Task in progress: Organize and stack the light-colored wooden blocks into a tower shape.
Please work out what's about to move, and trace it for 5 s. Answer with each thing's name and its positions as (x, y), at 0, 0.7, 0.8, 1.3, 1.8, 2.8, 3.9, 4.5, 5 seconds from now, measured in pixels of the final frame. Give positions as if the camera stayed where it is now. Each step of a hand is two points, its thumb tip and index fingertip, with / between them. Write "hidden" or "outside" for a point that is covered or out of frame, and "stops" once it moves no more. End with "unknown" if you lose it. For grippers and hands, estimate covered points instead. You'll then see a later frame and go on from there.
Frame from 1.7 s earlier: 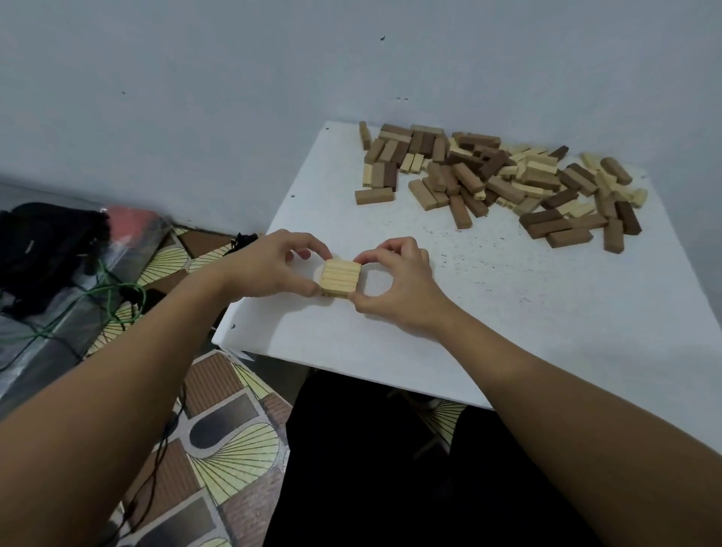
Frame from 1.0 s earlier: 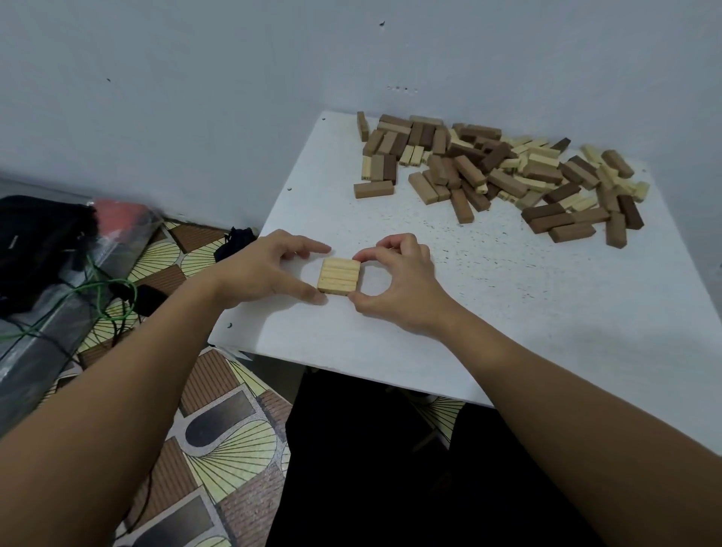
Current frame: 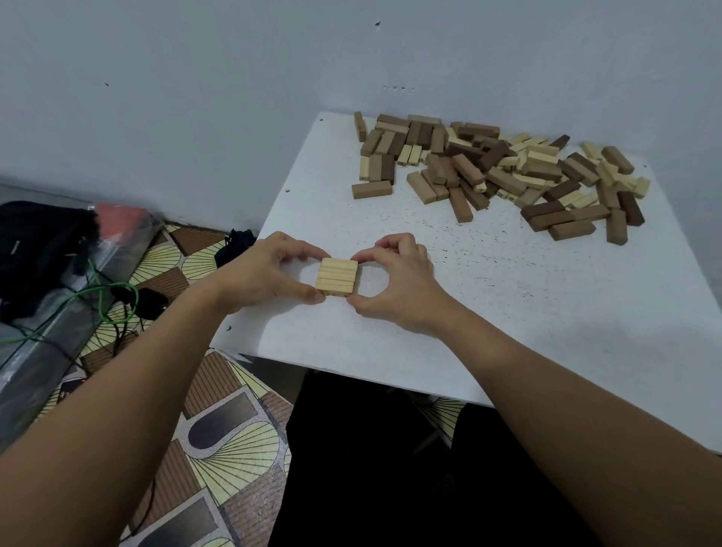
light wooden block: (364, 168) (364, 168) (364, 168) (364, 168) (364, 168) (364, 168) (359, 164) (333, 166) (343, 162)
pair of light wooden blocks: (410, 155) (410, 155) (410, 155) (410, 155) (410, 155) (410, 155) (403, 152) (396, 166) (404, 148)
left hand: (323, 299)/(330, 260) (322, 300)/(328, 261) (322, 300)/(328, 261) (322, 305)/(327, 254) (262, 221)/(300, 223) (283, 222)/(321, 224) (362, 174)/(361, 163) (353, 175)/(324, 145) (354, 169)/(336, 154)
right hand: (346, 296)/(352, 258) (346, 295)/(350, 259) (347, 295)/(351, 258) (348, 295)/(353, 248) (367, 249)/(371, 234) (353, 241)/(356, 229) (404, 161)/(403, 173) (389, 177)/(387, 156) (395, 160)/(399, 138)

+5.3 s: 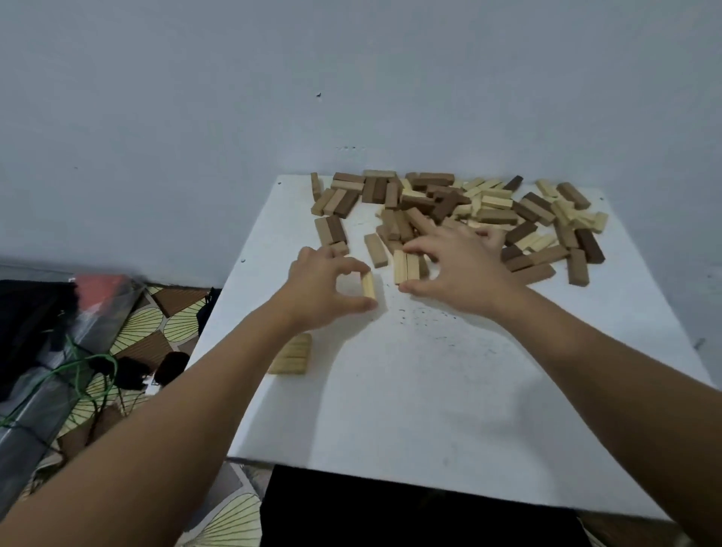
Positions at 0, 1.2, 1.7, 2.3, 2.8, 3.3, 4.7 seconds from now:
light wooden block: (369, 286) (478, 381) (484, 379) (483, 377) (487, 379) (474, 373) (301, 342)
pair of light wooden blocks: (406, 267) (502, 381) (505, 381) (505, 380) (509, 383) (497, 376) (323, 344)
left hand: (377, 300)/(371, 266) (482, 323)/(455, 297) (480, 318)/(463, 301) (484, 321)/(469, 300) (494, 323)/(480, 301) (484, 407)/(469, 336) (313, 364)/(317, 316)
right hand: (395, 281)/(401, 245) (544, 332)/(534, 301) (551, 341)/(523, 312) (541, 339)/(522, 314) (547, 341)/(521, 312) (506, 406)/(499, 340) (320, 365)/(322, 318)

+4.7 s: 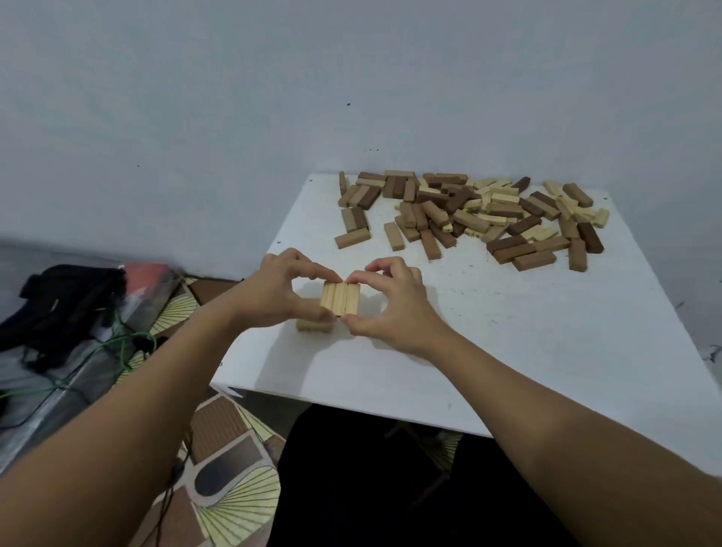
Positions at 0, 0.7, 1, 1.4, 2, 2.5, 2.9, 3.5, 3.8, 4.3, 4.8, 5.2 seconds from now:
light wooden block: (328, 298) (305, 308) stops
pair of light wooden blocks: (346, 299) (320, 308) stops
light wooden block: hidden hidden hidden hidden hidden hidden hidden hidden hidden hidden (448, 214) (445, 230)
left hand: (338, 313)/(343, 277) (308, 325)/(317, 291) (303, 331)/(313, 286) (300, 333)/(309, 292) (302, 333)/(309, 295) (305, 333)/(310, 296) (305, 333)/(311, 295) (305, 336)/(313, 292) (296, 302)/(298, 252) (435, 237)/(428, 209) (451, 243)/(446, 222) (452, 248)/(444, 229)
right hand: (343, 317)/(346, 280) (317, 327)/(322, 292) (316, 328)/(322, 292) (315, 329)/(324, 286) (316, 328)/(323, 292) (316, 328)/(322, 292) (314, 328)/(322, 291) (312, 324)/(325, 282) (377, 262)/(371, 255) (461, 244)/(465, 225) (476, 248)/(483, 226) (484, 238)/(498, 223)

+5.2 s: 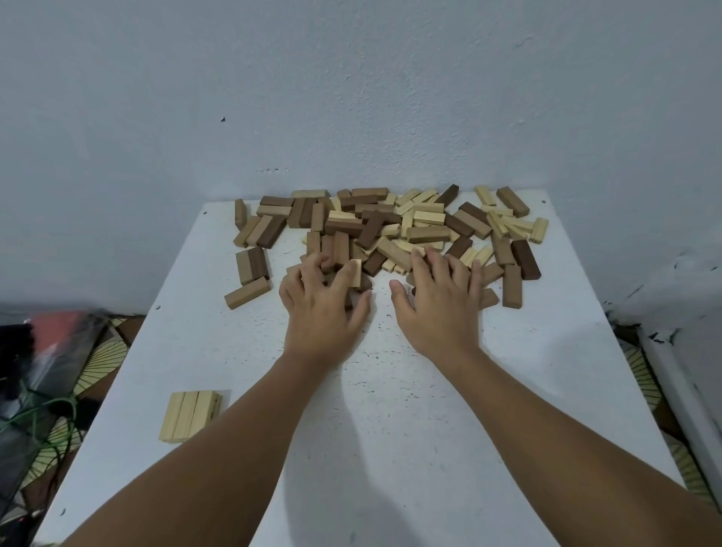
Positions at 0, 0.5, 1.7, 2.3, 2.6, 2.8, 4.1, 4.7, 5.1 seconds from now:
light wooden block: (355, 273) (374, 291) (358, 348) (363, 438) (362, 434) (367, 435) (382, 432) stops
light wooden block: hidden (406, 263) (379, 333) (385, 424) (384, 429) (386, 431) (386, 431) (388, 434) (387, 439)
light wooden block: hidden (396, 287) (379, 368) (398, 471) (398, 468) (408, 467) (392, 460) stops
left hand: (366, 294)/(355, 270) (372, 302)/(367, 282) (359, 355)/(358, 334) (363, 455)/(360, 406) (361, 453)/(357, 407) (363, 452)/(364, 407) (347, 404)/(346, 355) (350, 419)/(361, 367) (346, 413)/(366, 373)
right hand: (400, 281)/(419, 255) (412, 290)/(401, 275) (385, 354)/(387, 341) (401, 445)/(389, 415) (387, 485)/(383, 434) (395, 477)/(395, 428) (433, 396)/(419, 351) (419, 415)/(404, 362) (420, 429)/(405, 365)

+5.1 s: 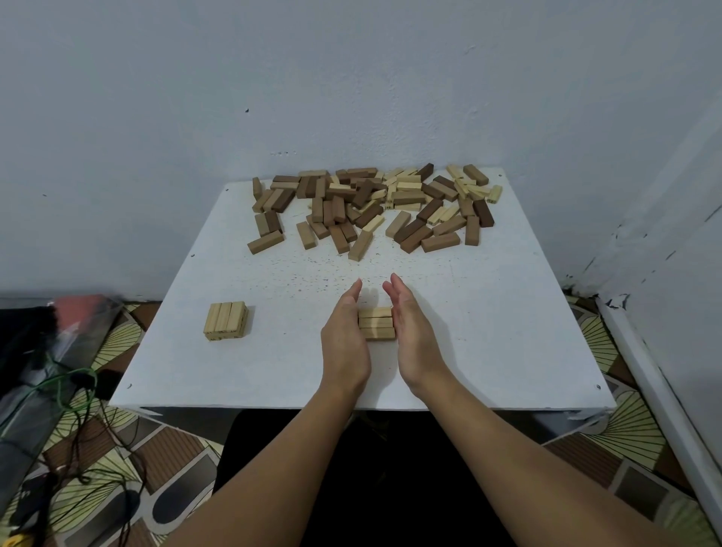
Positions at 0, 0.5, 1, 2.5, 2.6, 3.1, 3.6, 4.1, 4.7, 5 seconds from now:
light wooden block: (376, 312) (376, 313) (376, 313) (375, 314) (376, 314) (376, 313) (376, 314) (377, 313) (268, 284) (222, 301)
light wooden block: (377, 323) (377, 322) (377, 322) (376, 323) (377, 323) (378, 322) (378, 323) (378, 323) (267, 296) (221, 311)
light wooden block: (378, 333) (378, 333) (378, 333) (376, 333) (377, 333) (378, 333) (378, 333) (378, 333) (265, 307) (220, 321)
left hand: (346, 297)/(360, 278) (344, 293)/(350, 278) (365, 347)/(355, 305) (366, 340)/(360, 307) (367, 340)/(361, 307) (369, 339)/(362, 304) (368, 339)/(363, 306) (369, 338)/(363, 305) (254, 311)/(255, 275) (207, 328)/(210, 293)
right hand: (398, 292)/(389, 272) (394, 291)/(390, 268) (399, 340)/(396, 296) (391, 339)/(387, 303) (390, 339)/(387, 302) (390, 338)/(388, 302) (390, 338)/(388, 302) (390, 339)/(387, 303) (280, 317)/(281, 280) (233, 330)/(235, 297)

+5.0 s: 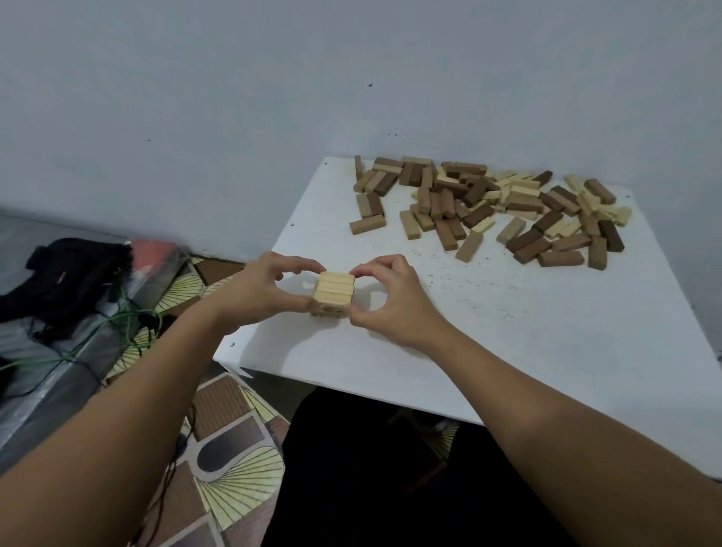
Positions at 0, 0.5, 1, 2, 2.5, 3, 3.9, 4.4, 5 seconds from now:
left hand: (320, 303)/(327, 268) (314, 305)/(319, 274) (314, 307)/(318, 272) (281, 251)/(307, 253) (290, 261)/(313, 255) (291, 259)/(318, 255) (389, 207)/(388, 198) (526, 249)/(523, 224) (475, 235)/(469, 235)
right hand: (344, 311)/(349, 277) (338, 311)/(344, 278) (339, 312)/(344, 275) (349, 272)/(356, 260) (331, 268)/(341, 263) (337, 269)/(340, 265) (468, 243)/(458, 231) (553, 267)/(558, 242) (581, 224)/(564, 214)

